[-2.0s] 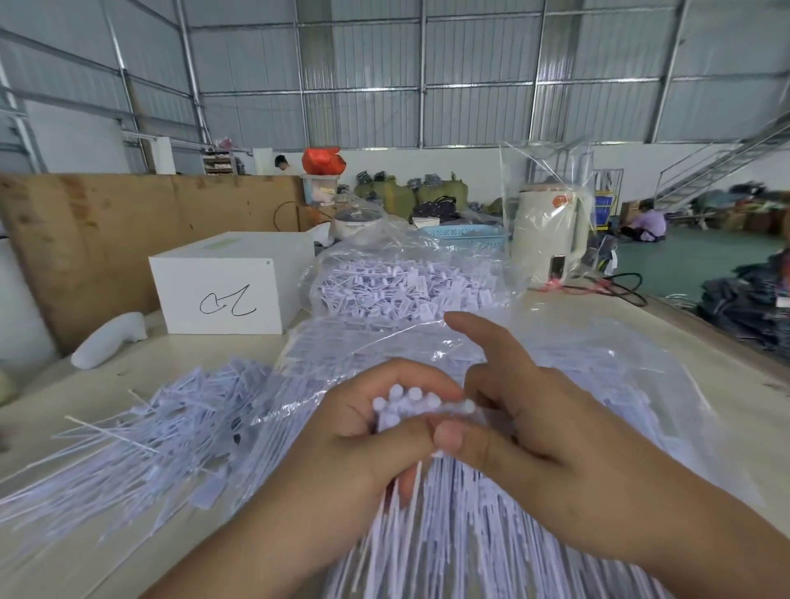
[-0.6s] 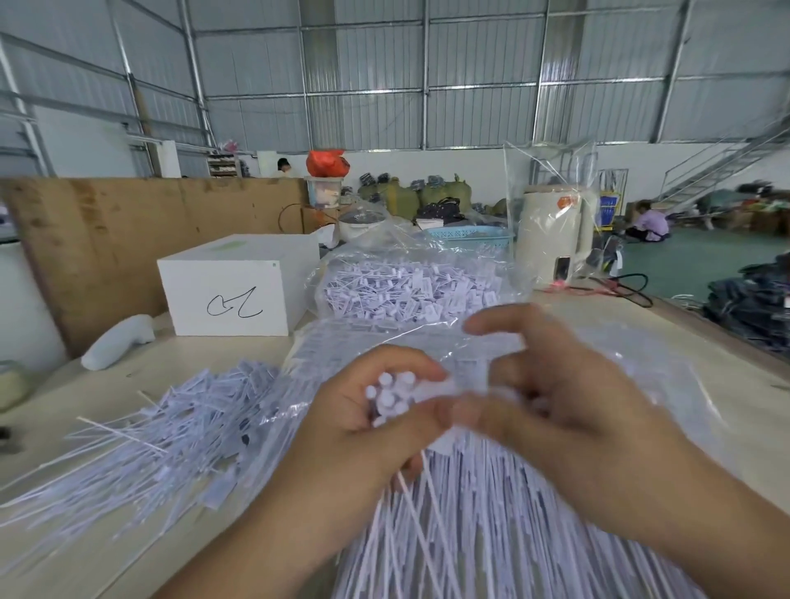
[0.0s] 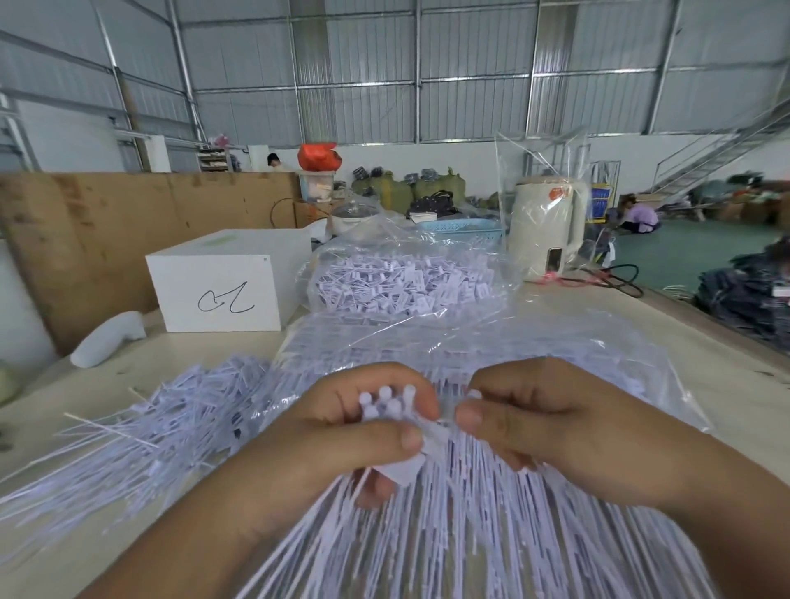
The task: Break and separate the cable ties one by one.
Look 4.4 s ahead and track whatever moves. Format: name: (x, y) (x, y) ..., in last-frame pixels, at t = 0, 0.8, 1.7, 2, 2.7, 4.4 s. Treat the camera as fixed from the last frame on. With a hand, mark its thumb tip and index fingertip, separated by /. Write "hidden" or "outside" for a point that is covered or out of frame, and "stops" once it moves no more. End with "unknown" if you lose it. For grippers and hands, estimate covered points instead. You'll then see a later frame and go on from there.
bunch of white cable ties: (393, 442) (414, 490) (373, 412) (410, 442) (396, 416) (348, 370)
left hand: (423, 443)/(438, 425) (456, 501)/(503, 430) (414, 385)/(397, 383) (452, 449)/(478, 412) (447, 405)/(432, 391) (390, 357)/(404, 395)
right hand: (444, 411)/(503, 438) (437, 449)/(412, 356) (523, 293)/(541, 338) (428, 437)/(423, 333) (444, 367)/(494, 408) (344, 480)/(349, 489)

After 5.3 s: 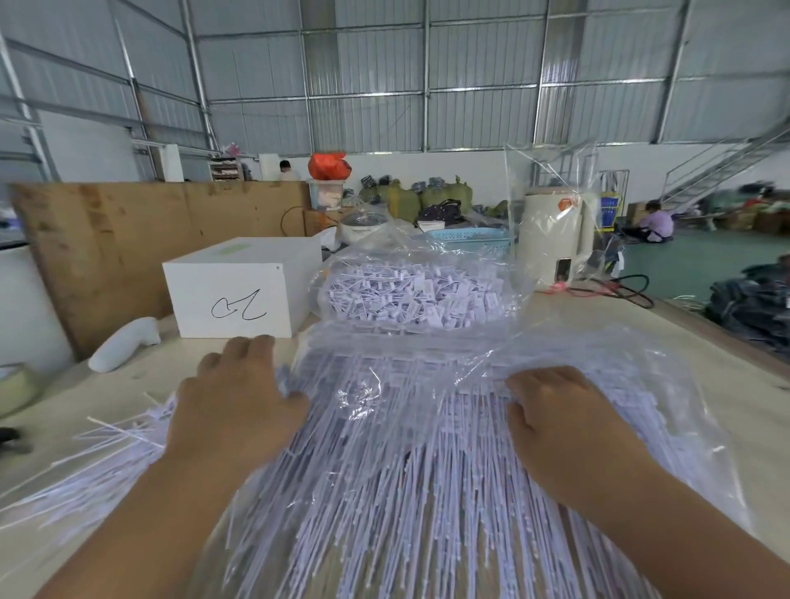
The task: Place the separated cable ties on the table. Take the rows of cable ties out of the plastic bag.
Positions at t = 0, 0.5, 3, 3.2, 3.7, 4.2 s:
bunch of white cable ties: hidden hidden (448, 352) (450, 341) (461, 456) (428, 405)
left hand: (297, 385)/(273, 340) (380, 414)/(391, 408) (444, 407)/(453, 358) (408, 397)/(410, 382) (452, 515)/(398, 492) (436, 390)/(375, 427)
right hand: (513, 399)/(519, 411) (554, 410)/(532, 368) (464, 367)/(453, 385) (493, 352)/(503, 375) (487, 444)/(506, 466) (443, 374)/(465, 418)

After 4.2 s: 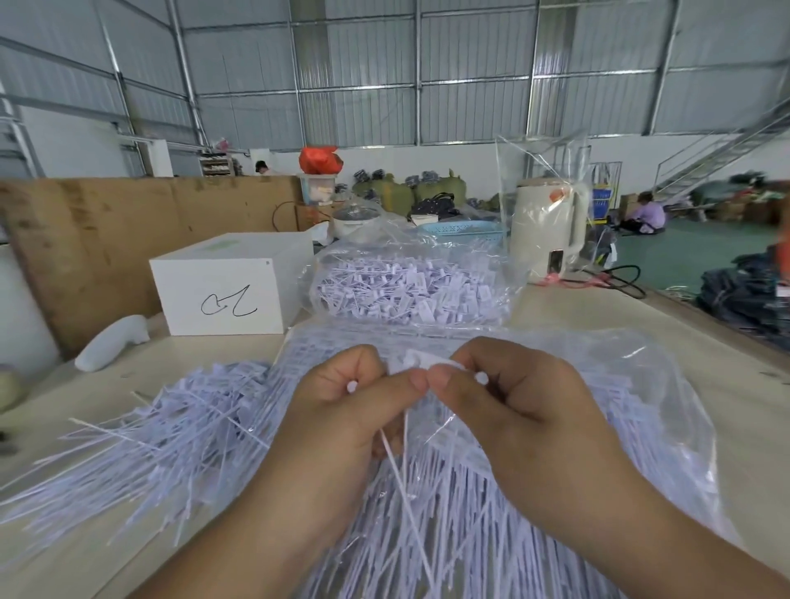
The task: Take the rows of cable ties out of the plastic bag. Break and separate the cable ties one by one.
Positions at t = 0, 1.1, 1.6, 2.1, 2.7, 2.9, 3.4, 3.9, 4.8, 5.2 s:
bunch of white cable ties: (417, 395) (421, 453) (373, 410) (413, 450) (397, 415) (388, 403) (411, 423) (387, 415) (328, 392) (414, 436)
left hand: (425, 381)/(363, 419) (425, 433)/(395, 449) (416, 393)/(374, 409) (434, 448)/(479, 417) (447, 424)/(378, 426) (443, 390)/(372, 418) (440, 442)/(454, 400) (444, 421)/(396, 408) (360, 352)/(329, 376) (432, 452)/(477, 391)
right hand: (431, 364)/(455, 408) (456, 458)/(525, 471) (460, 374)/(504, 410) (431, 450)/(440, 444) (429, 383)/(507, 423) (440, 366)/(477, 402) (431, 424)/(408, 384) (444, 408)/(482, 443) (483, 311)/(509, 389) (456, 402)/(503, 442)

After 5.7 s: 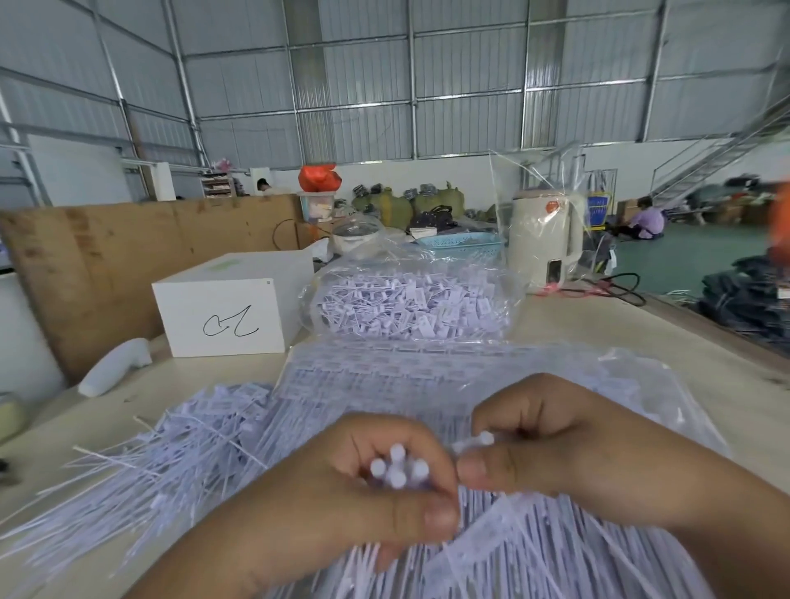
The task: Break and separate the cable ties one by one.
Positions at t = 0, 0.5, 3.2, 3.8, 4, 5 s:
bunch of white cable ties: (405, 492) (387, 448) (399, 455) (396, 461) (398, 445) (403, 461)
left hand: (468, 516)/(449, 503) (461, 445)/(418, 447) (436, 471)/(455, 422) (445, 490)/(445, 440) (450, 444)/(440, 408) (452, 456)/(461, 425)
right hand: (456, 469)/(523, 475) (461, 357)/(495, 382) (469, 551)/(423, 407) (444, 461)/(508, 478) (433, 425)/(504, 451) (419, 487)/(410, 361)

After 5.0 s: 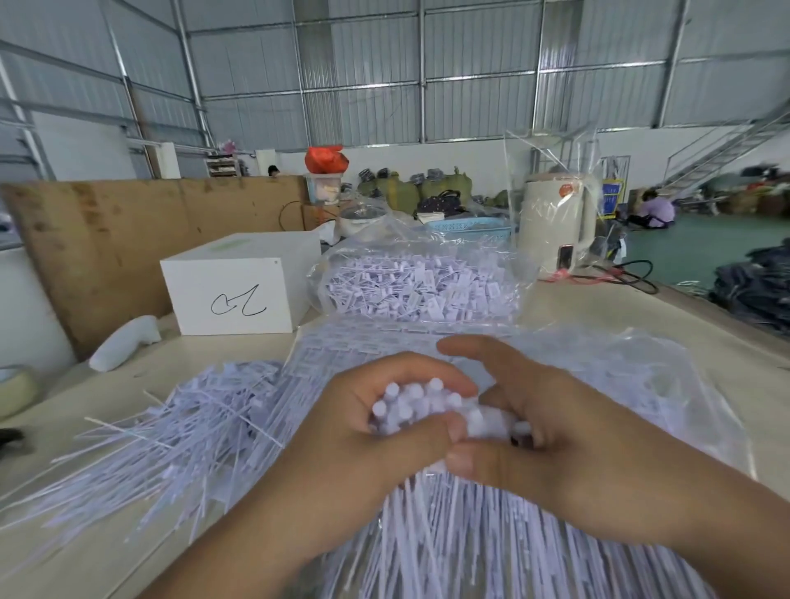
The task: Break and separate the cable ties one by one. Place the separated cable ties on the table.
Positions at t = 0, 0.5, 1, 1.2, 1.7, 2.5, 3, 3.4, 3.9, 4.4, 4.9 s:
bunch of white cable ties: (420, 435) (420, 498) (411, 427) (413, 422) (427, 434) (399, 399) (393, 371) (309, 335) (266, 365) hidden hidden
clear plastic bag of cable tie rows: (496, 395) (496, 395) (496, 395) (496, 395) (496, 395) (496, 395) (496, 395) (496, 395) (496, 395) (491, 387) (502, 379)
left hand: (471, 430)/(480, 400) (440, 518)/(503, 476) (454, 421)/(460, 388) (451, 412)/(456, 388) (478, 443)/(489, 404) (438, 411)/(429, 353) (461, 395)/(394, 309) (337, 333)/(352, 362) (277, 371)/(249, 352) (387, 367)/(377, 342) (462, 478)/(458, 403)
right hand: (436, 461)/(427, 336) (436, 529)/(405, 377) (452, 365)/(501, 401) (440, 364)/(485, 404) (453, 418)/(442, 338) (422, 429)/(452, 311) (379, 448)/(354, 415) (392, 464)/(399, 450) (454, 422)/(452, 393) (520, 383)/(506, 370) (577, 396)/(535, 359)

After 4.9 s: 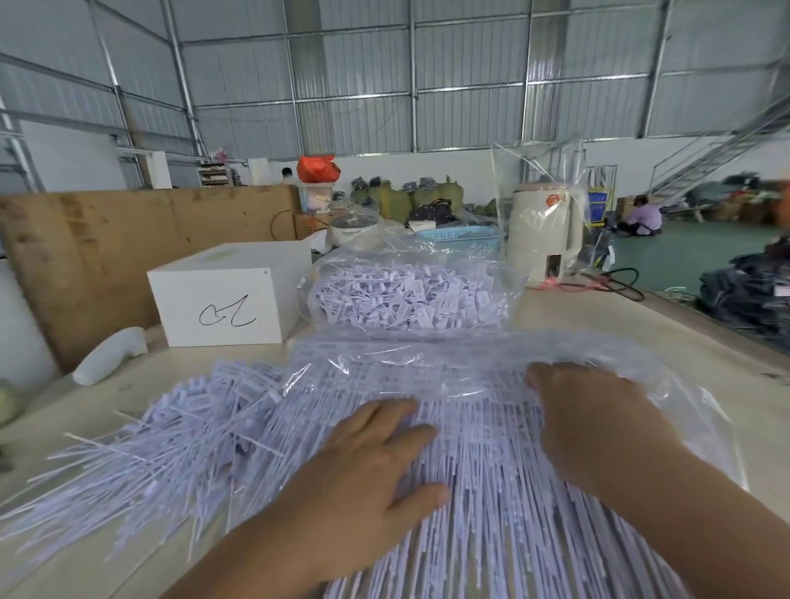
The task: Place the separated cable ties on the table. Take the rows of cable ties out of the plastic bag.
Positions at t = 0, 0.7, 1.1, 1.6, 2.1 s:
clear plastic bag of cable tie rows: (488, 389) (502, 375) (536, 368) (503, 384) (521, 372)
left hand: (449, 489)/(446, 413) (474, 485)/(459, 388) (450, 444)/(485, 419) (500, 477)/(493, 374) (436, 412)/(449, 372)
right hand: (563, 404)/(522, 368) (521, 396)/(486, 373) (425, 440)/(400, 393) (559, 390)/(522, 344) (490, 398)/(418, 363)

